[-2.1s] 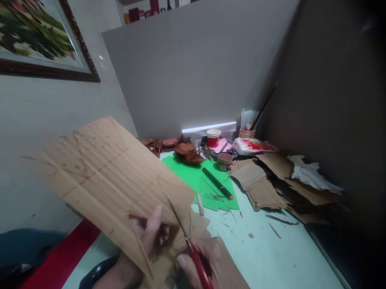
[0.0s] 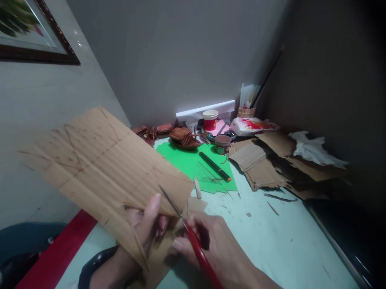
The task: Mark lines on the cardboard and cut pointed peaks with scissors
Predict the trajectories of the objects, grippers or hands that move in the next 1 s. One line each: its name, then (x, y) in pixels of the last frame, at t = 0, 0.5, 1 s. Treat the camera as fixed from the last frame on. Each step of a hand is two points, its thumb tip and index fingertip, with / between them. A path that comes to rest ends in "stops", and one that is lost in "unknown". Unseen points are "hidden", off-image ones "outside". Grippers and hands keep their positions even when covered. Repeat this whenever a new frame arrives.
marked cardboard sheet: (110, 173) (112, 175) (115, 178)
right hand: (173, 244)/(190, 241) (181, 260)/(189, 250) (170, 264)/(193, 255)

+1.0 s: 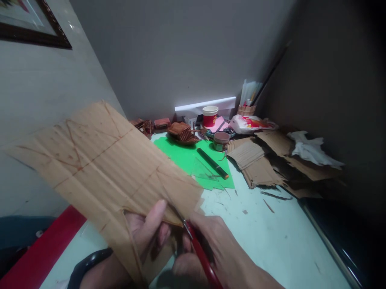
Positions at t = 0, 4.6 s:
marked cardboard sheet: (109, 173) (83, 179)
red-handled scissors: (192, 234) (183, 231)
left hand: (164, 199)/(156, 238) (160, 200)/(166, 242)
right hand: (166, 262)/(191, 253) (168, 268)/(181, 238)

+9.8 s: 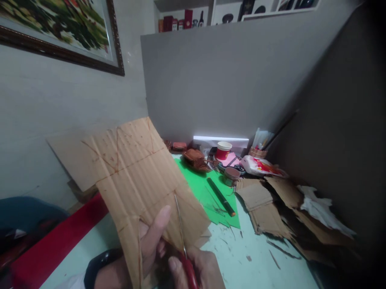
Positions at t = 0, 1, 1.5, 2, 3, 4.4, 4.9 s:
marked cardboard sheet: hidden (144, 175) (173, 193) (160, 177) (155, 166) stops
red-handled scissors: hidden (220, 227) (222, 233) (219, 233) (191, 255) (189, 251) (189, 251)

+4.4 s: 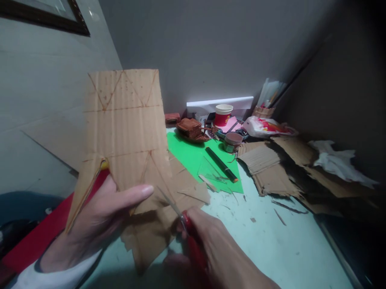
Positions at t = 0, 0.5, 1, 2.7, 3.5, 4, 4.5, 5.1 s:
marked cardboard sheet: (125, 138) (127, 139) (129, 141) (116, 141) (126, 145) (130, 145) (131, 147) (134, 146)
red-handled scissors: (188, 226) (187, 226) (189, 228) hidden (187, 217) (186, 219) (188, 225) (189, 222)
left hand: (161, 190)/(152, 153) (162, 187)/(156, 153) (162, 186)/(158, 153) (143, 173)/(148, 154) (150, 179)/(155, 160) (152, 185)/(155, 163) (155, 186)/(153, 161) (159, 193)/(163, 173)
right hand: (172, 255)/(170, 244) (162, 264)/(179, 247) (159, 261)/(174, 246) unknown

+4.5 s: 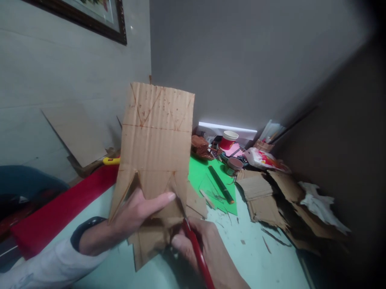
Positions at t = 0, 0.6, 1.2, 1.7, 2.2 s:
left hand: (171, 190)/(168, 167) (173, 196)/(174, 180) (170, 182)/(164, 159) (170, 182)/(159, 159) (171, 184)/(162, 163)
right hand: (166, 241)/(183, 247) (170, 227)/(183, 246) (170, 227)/(185, 244) (176, 242)/(182, 244) (173, 235)/(177, 245)

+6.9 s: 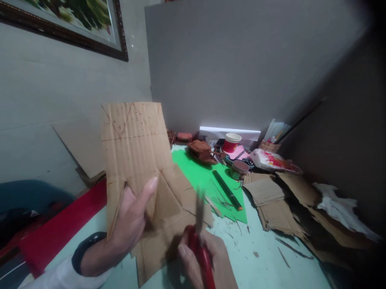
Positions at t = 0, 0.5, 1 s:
marked cardboard sheet: (138, 159) (150, 161) (143, 160)
red-handled scissors: (199, 239) (215, 231) (226, 228)
left hand: (157, 176)/(152, 161) (167, 196)/(162, 191) (162, 182)/(158, 197)
right hand: (171, 249)/(185, 258) (185, 228)/(190, 241) (198, 225)/(207, 237)

